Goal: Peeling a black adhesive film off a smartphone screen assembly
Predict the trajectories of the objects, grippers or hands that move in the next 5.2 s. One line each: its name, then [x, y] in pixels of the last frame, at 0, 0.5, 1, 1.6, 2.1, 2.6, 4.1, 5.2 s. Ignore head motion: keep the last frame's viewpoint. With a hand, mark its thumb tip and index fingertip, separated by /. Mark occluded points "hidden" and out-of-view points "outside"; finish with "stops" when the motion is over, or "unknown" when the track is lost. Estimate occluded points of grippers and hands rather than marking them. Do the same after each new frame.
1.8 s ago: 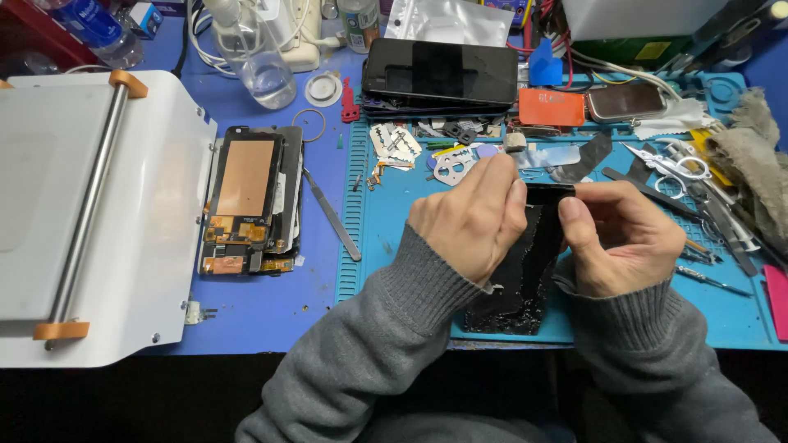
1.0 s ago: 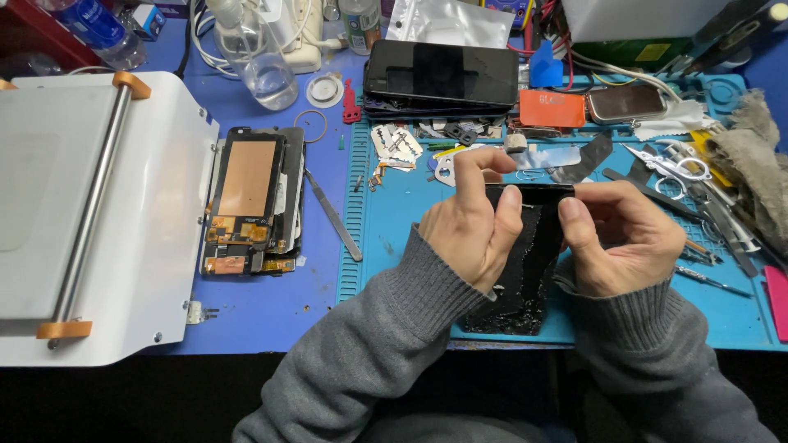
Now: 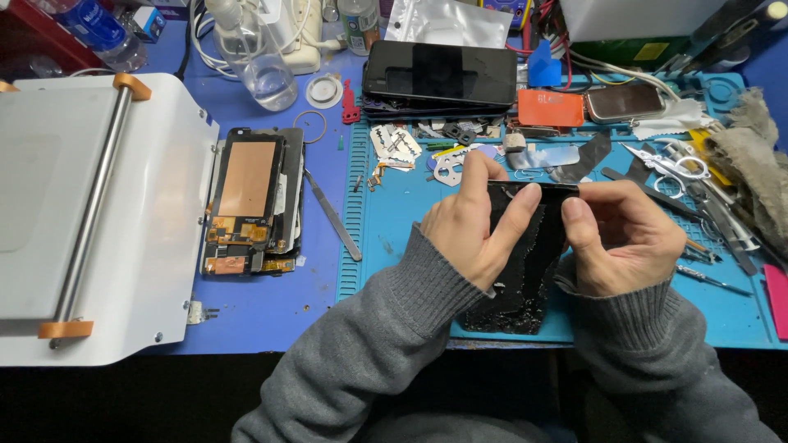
black smartphone screen assembly with adhesive film: [520, 258] [522, 259] [522, 260] [524, 258] [526, 259] [537, 259] [521, 258] [519, 259]
left hand: [531, 193]/[497, 183] [536, 192]/[503, 187] [540, 199]/[501, 186] [530, 192]/[502, 191] [544, 201]/[510, 188] [539, 212]/[517, 204] [502, 203]/[505, 199] [510, 201]/[494, 200]
right hand: [572, 201]/[576, 199] [577, 203]/[578, 202] [575, 203]/[578, 201] [579, 201]/[581, 200] [585, 202]/[584, 198] [600, 199]/[579, 192] [549, 212]/[552, 216] [543, 205]/[551, 207]

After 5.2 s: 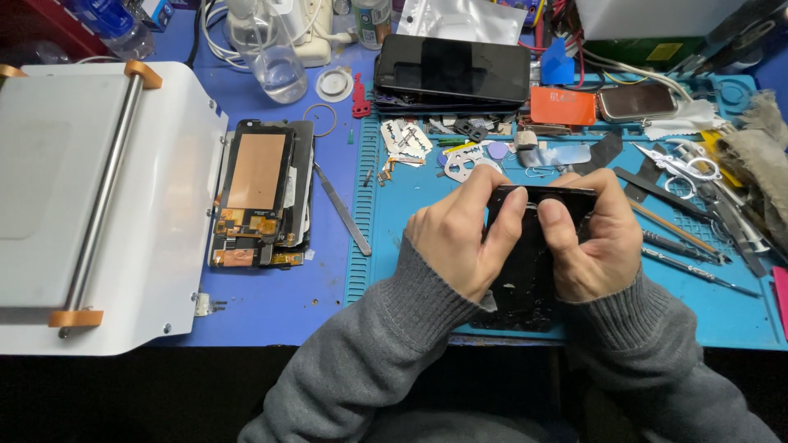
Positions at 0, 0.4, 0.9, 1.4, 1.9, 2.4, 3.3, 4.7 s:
left hand: [519, 199]/[502, 198] [536, 186]/[508, 195] [509, 178]/[506, 204] [539, 188]/[513, 201] [536, 181]/[519, 191] [492, 188]/[496, 199] [475, 178]/[513, 190] [503, 187]/[511, 202]
right hand: [552, 203]/[560, 205] [552, 201]/[559, 205] [554, 199]/[556, 204] [558, 201]/[559, 201] [566, 195]/[568, 197] [551, 201]/[552, 199] [560, 201]/[562, 200] [556, 197]/[557, 195]

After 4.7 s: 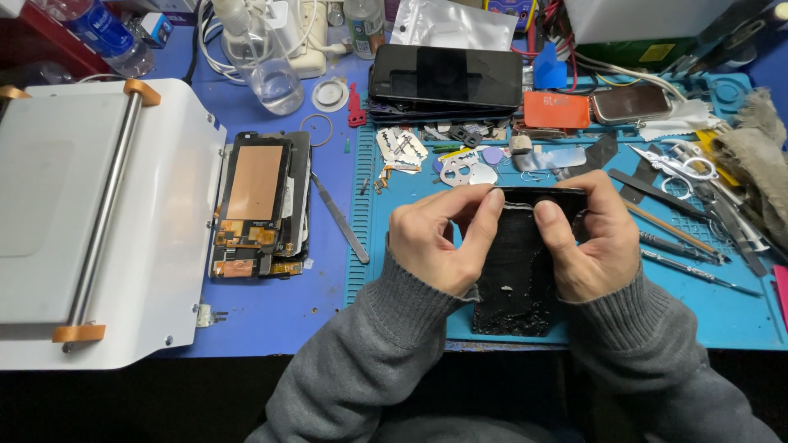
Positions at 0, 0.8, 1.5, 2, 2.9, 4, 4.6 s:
left hand: [495, 190]/[503, 204] [496, 183]/[500, 199] [506, 179]/[494, 195] [463, 168]/[486, 175] [498, 180]/[502, 182] [511, 186]/[502, 192] [504, 183]/[499, 195]

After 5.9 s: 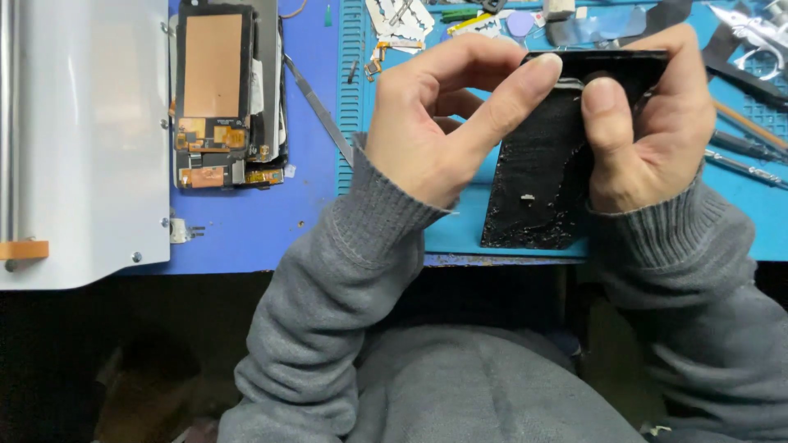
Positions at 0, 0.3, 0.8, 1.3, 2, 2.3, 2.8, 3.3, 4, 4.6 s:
black smartphone screen assembly with adhesive film: [558, 150] [552, 152] [561, 153] [558, 163] [558, 168] [558, 171] [559, 166] [557, 166] stops
left hand: [546, 76]/[540, 76] [529, 86]/[526, 83] [549, 83]/[550, 86] [557, 77]/[552, 97] [557, 72]/[550, 92] [556, 106]/[548, 98] [561, 75]/[548, 91] [545, 53]/[544, 82] [560, 66]/[545, 87] [563, 93]/[552, 81]
right hand: [605, 82]/[617, 71] [588, 86]/[602, 82] [582, 63]/[603, 62] [579, 96]/[599, 71] [581, 106]/[601, 84] [583, 85]/[591, 92] [571, 113]/[594, 83] [577, 95]/[592, 82] [586, 92]/[582, 94] [590, 83]/[583, 108]

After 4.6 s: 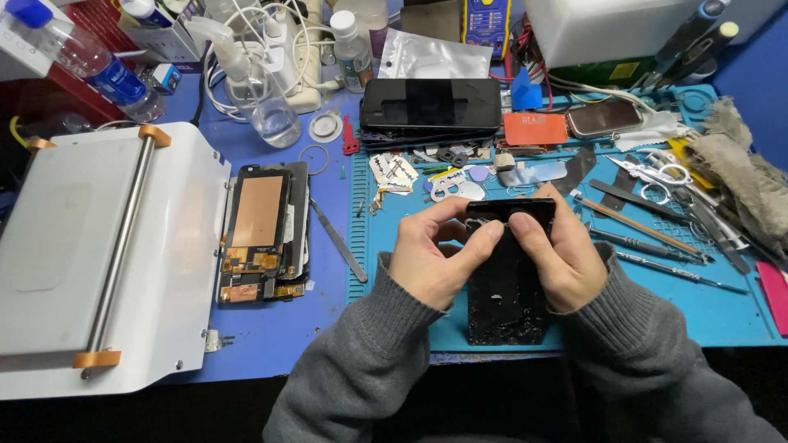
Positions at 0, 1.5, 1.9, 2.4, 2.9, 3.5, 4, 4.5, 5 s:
left hand: [501, 227]/[496, 218] [499, 229]/[492, 225] [490, 214]/[487, 223] [489, 231]/[486, 224] [509, 221]/[497, 219] [488, 226]/[485, 223] [504, 232]/[490, 234] [485, 213]/[486, 223] [488, 234]/[487, 230]
right hand: [524, 217]/[524, 232] [527, 214]/[518, 224] [522, 229]/[521, 215] [524, 215]/[518, 229] [517, 237]/[509, 214] [524, 229]/[517, 211] [530, 210]/[525, 216] [513, 220]/[521, 207] [517, 211]/[519, 209]

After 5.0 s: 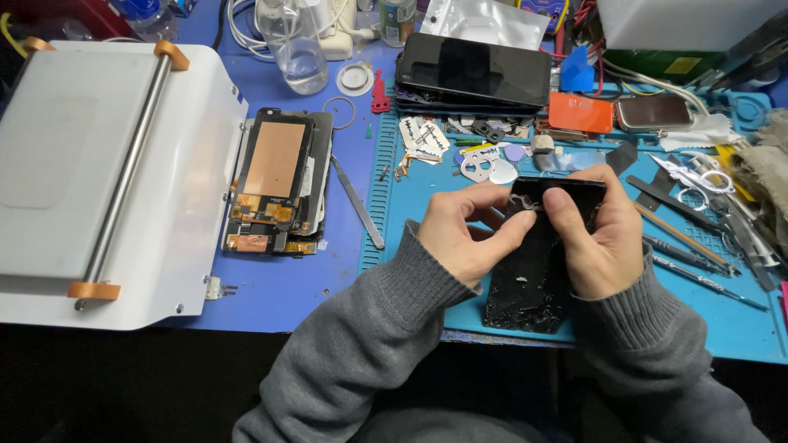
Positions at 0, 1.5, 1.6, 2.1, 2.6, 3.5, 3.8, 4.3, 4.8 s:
left hand: [533, 213]/[529, 209] [526, 194]/[535, 202] [524, 199]/[535, 200] [519, 187]/[527, 199] [516, 191]/[523, 191] [537, 194]/[532, 202] [538, 212]/[532, 207] [530, 190]/[532, 200] [532, 208]/[536, 196]
right hand: [561, 193]/[562, 192] [551, 196]/[560, 194] [547, 196]/[560, 193] [552, 208]/[569, 191] [547, 203]/[568, 198] [548, 212]/[566, 208] [547, 200]/[557, 211] [544, 209]/[562, 210] [546, 201]/[564, 204]

